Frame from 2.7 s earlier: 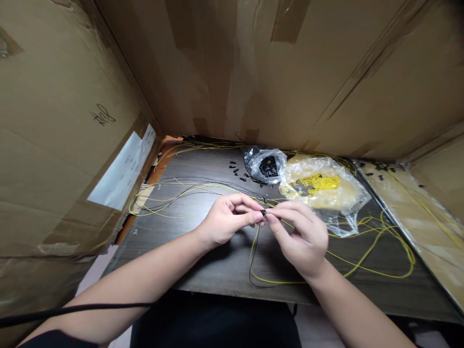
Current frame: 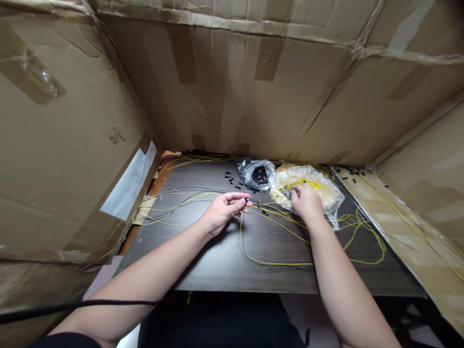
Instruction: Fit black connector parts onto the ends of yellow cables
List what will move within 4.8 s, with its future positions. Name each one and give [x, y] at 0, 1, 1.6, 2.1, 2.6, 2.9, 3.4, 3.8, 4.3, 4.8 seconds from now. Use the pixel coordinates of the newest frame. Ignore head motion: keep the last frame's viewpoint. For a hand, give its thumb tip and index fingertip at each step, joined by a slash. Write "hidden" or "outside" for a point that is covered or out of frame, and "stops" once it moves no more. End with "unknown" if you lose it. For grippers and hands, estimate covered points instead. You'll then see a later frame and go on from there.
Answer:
small black connector part: [246, 200] [252, 205] [253, 204] [254, 206] [254, 206] [254, 208] [254, 208] hidden hidden hidden
small yellow connector part: [292, 189] [254, 204] [255, 205] [256, 206] [256, 207] [255, 208] [255, 207] [254, 206] [245, 197] [244, 199]
left hand: [249, 202]/[249, 197] [253, 207]/[253, 203] [254, 207]/[255, 203] [256, 209]/[256, 205] [256, 210]/[256, 206] [256, 211]/[256, 207] [252, 212]/[255, 208] [251, 208]/[252, 205] [246, 199]/[245, 195] [246, 200]/[245, 197]
right hand: [294, 193]/[290, 190] [261, 210]/[255, 201] [261, 211]/[255, 201] [263, 211]/[257, 202] [262, 213]/[256, 204] [261, 213]/[255, 204] [258, 211]/[253, 207] [270, 199]/[266, 192] [266, 203]/[262, 200] [262, 180]/[258, 179]

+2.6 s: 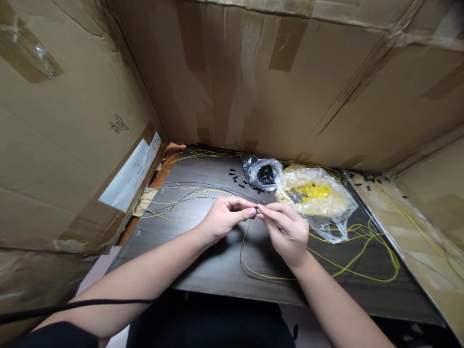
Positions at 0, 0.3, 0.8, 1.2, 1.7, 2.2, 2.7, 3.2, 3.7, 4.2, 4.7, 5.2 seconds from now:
small yellow connector part: [259, 210] [258, 211] [257, 210] [256, 208] [247, 197] [247, 199] [248, 201] stops
left hand: [259, 213]/[259, 208] [259, 214]/[259, 210] [255, 215]/[258, 211] [253, 210]/[255, 207] [248, 199]/[248, 195] [249, 201]/[248, 198] stops
right hand: [265, 216]/[259, 207] [263, 216]/[258, 207] [260, 214]/[255, 209] [275, 201]/[271, 194] [269, 205]/[265, 201] [267, 180]/[263, 178] [263, 178]/[263, 179] [266, 174]/[263, 172] [265, 174]/[265, 174] [266, 177]/[266, 175] [265, 174]/[265, 173] [270, 172]/[268, 172]

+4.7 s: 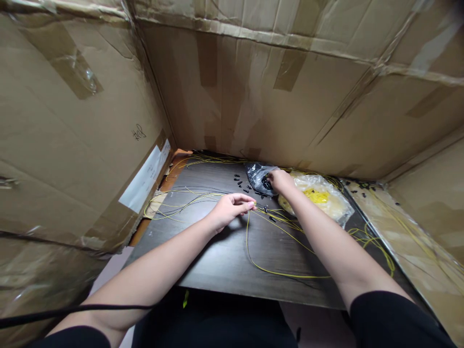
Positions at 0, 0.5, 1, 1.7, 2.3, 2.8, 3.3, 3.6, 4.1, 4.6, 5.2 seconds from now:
yellow cable: [267, 271] [267, 272] [268, 274] [270, 277] [269, 276] [269, 277] [272, 277] [273, 276] [267, 266] [267, 269] [274, 278]
small black connector part: hidden [272, 178] [260, 206] [262, 210] [262, 210] [262, 211] [263, 210] [266, 228] [275, 271] [274, 237] [273, 203]
left hand: [256, 205]/[255, 203] [257, 205]/[256, 203] [259, 208]/[258, 205] [261, 213]/[259, 210] [260, 213]/[258, 210] [260, 214]/[259, 213] [261, 214]/[260, 213] [261, 209]/[258, 205] [255, 206]/[252, 204] [257, 210]/[254, 207] [261, 212]/[259, 208]
right hand: [268, 180]/[267, 179] [273, 178]/[271, 177] [262, 209]/[259, 206] [266, 213]/[261, 210] [266, 214]/[260, 213] [265, 215]/[260, 216] [263, 210]/[261, 216] [260, 210]/[258, 208] [277, 254]/[277, 224] [285, 275]/[278, 263] [282, 210]/[271, 204]

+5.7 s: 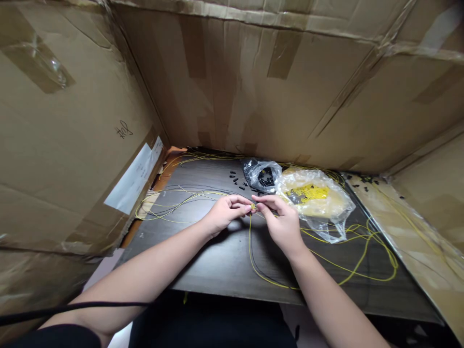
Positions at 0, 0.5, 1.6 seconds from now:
right hand: [259, 205]/[255, 202] [256, 208]/[255, 209] [255, 209]/[257, 215]

